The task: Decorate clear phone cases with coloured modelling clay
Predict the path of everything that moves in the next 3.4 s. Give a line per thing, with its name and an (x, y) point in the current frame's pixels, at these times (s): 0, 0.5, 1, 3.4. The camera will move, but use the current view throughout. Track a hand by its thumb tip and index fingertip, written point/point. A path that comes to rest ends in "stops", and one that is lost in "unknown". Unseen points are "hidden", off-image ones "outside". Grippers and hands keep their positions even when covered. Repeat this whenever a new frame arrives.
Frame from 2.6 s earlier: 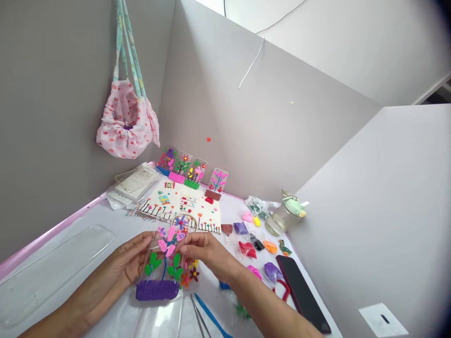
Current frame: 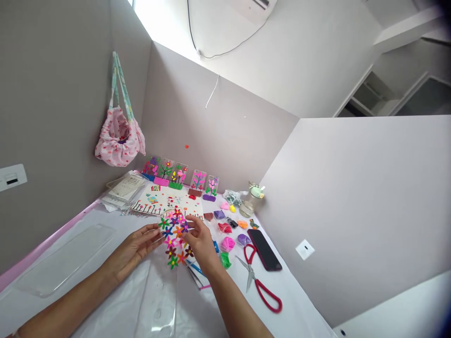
clear phone case with multicoloured clay flowers: (175, 239) (177, 248) (173, 249) (167, 242)
clear phone case with purple-based pink clay plant: (211, 188) (211, 188) (211, 188) (211, 178)
left hand: (161, 233)/(161, 226) (168, 235)/(168, 232) (161, 229)/(166, 229) (160, 229)/(158, 231)
right hand: (182, 235)/(184, 219) (194, 235)/(194, 229) unknown

